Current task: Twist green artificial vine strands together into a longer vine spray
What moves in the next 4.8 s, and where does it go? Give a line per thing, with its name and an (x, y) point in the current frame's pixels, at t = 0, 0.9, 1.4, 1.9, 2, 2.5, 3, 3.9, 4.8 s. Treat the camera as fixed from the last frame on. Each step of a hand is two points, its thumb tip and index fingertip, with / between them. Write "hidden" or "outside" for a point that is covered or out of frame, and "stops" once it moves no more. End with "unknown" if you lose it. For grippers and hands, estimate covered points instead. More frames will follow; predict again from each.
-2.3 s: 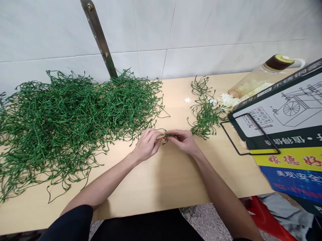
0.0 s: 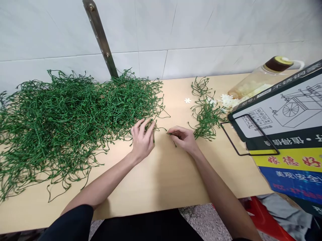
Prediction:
green vine spray: (173, 136) (165, 139) (163, 140) (161, 140) (161, 138) (164, 139) (162, 134) (164, 135) (161, 135)
left hand: (152, 132)/(156, 123) (169, 150)/(165, 138) (163, 141)/(161, 123) (166, 147)/(166, 129) (163, 141)/(164, 128) (165, 143)/(166, 137) (156, 134)/(161, 131) (155, 136)/(160, 138) (160, 139)/(161, 125)
right hand: (170, 136)/(169, 134) (166, 140)/(167, 139) (163, 141)/(164, 141) (161, 141)/(163, 140) (162, 140)/(163, 139) (165, 135)/(162, 136) (165, 136)/(166, 137) (165, 136)/(169, 136) (166, 140)/(162, 142)

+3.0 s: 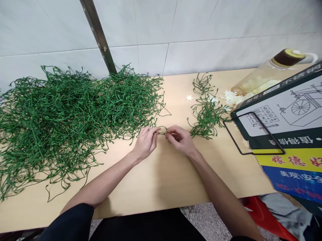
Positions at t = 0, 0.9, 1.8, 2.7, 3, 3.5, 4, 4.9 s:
green vine spray: (163, 133) (164, 134) (161, 134) (161, 135) (162, 137) (179, 169) (180, 167) (176, 179)
small cluster of green vine sprigs: (206, 113) (206, 113) (206, 113) (192, 117) (183, 118) (189, 124) (194, 119) (194, 112)
left hand: (157, 133)/(161, 130) (156, 135)/(160, 137) (160, 138)/(161, 124) (151, 137)/(161, 139) (149, 139)/(160, 140) (180, 177)/(180, 181) (179, 184)/(172, 189) (162, 169)/(177, 174)
right hand: (166, 135)/(167, 136) (165, 135)/(170, 134) (167, 139)/(163, 141) (211, 117)/(199, 105) (189, 115)/(188, 118) (186, 115)/(191, 110) (198, 113)/(192, 106) (199, 102)/(205, 91)

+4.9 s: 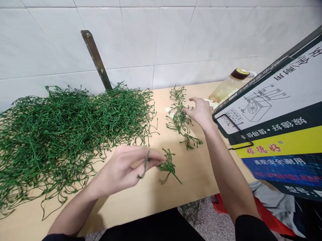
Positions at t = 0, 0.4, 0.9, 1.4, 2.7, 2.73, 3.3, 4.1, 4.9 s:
green vine spray: (166, 165) (161, 170) (156, 140) (161, 140) (165, 147) (164, 148) (160, 156) (154, 152) (152, 156)
small cluster of green vine sprigs: (180, 117) (184, 111) stops
left hand: (155, 159)/(166, 161) (151, 139)/(151, 139) (136, 119)/(132, 120) (156, 146)/(152, 139) (157, 147)/(158, 151) (159, 146)/(159, 148) (161, 147)/(158, 143) (159, 141)/(154, 142) (160, 142)/(154, 145)
right hand: (184, 109)/(187, 100) (166, 129)/(169, 132) (161, 153)/(159, 145) (166, 136)/(161, 130) (185, 132)/(181, 125) (184, 133)/(180, 126) (179, 127)/(171, 120) (162, 140)/(161, 135) (162, 143)/(160, 143)

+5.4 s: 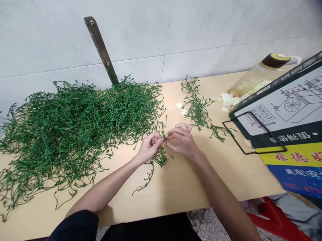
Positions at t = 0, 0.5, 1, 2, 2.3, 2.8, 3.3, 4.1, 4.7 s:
left hand: (165, 138)/(160, 142) (164, 138)/(160, 142) (163, 136)/(158, 141) (157, 133)/(155, 138) (163, 137)/(157, 140) (165, 138)/(159, 143) (165, 140)/(159, 143) (164, 137)/(157, 142) (160, 135)/(157, 138)
right hand: (168, 138)/(170, 142) (165, 141)/(165, 142) (164, 139)/(162, 139) (169, 133)/(167, 130) (168, 139)/(168, 137) (165, 141)/(167, 141) (165, 138)/(163, 141) (165, 136)/(159, 140) (170, 134)/(166, 133)

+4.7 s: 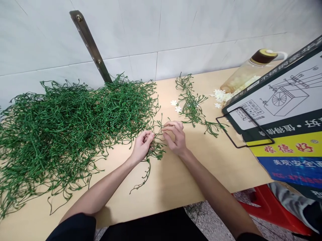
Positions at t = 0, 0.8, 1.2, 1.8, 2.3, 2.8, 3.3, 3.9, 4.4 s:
green vine spray: (154, 149) (154, 152) (156, 153) (156, 153) (156, 154) (153, 153) (150, 153) (146, 149) (152, 151)
thin green vine strand: hidden hidden (167, 122) (174, 126) (174, 126) (173, 125) (165, 122) (165, 118) (165, 118)
left hand: (155, 133)/(153, 137) (156, 134)/(151, 138) (158, 136)/(155, 139) (158, 138)/(156, 140) (158, 139)/(154, 143) (155, 135)/(150, 140) (148, 132)/(146, 138) (144, 126)/(142, 136) (153, 133)/(149, 139)
right hand: (165, 132)/(161, 132) (157, 139)/(155, 138) (158, 139)/(159, 140) (158, 139)/(159, 141) (158, 139)/(155, 141) (161, 137)/(156, 137) (168, 125)/(164, 128) (159, 132)/(162, 140) (155, 144)/(159, 138)

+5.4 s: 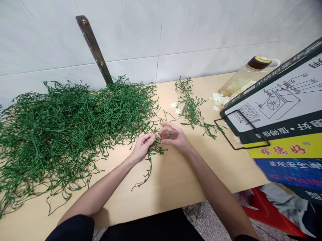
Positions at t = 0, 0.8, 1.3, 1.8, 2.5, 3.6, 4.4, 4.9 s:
left hand: (158, 137)/(157, 140) (158, 137)/(156, 140) (159, 139)/(155, 138) (160, 140)/(155, 138) (157, 138)/(149, 140) (154, 136)/(148, 138) (156, 138)/(151, 137) (159, 141)/(155, 139)
right hand: (161, 143)/(161, 127) (157, 141)/(157, 139) (159, 139)/(158, 140) (161, 139)/(158, 140) (159, 139)/(158, 142) (164, 134)/(161, 135) (161, 137)/(162, 134) (160, 140)/(159, 136)

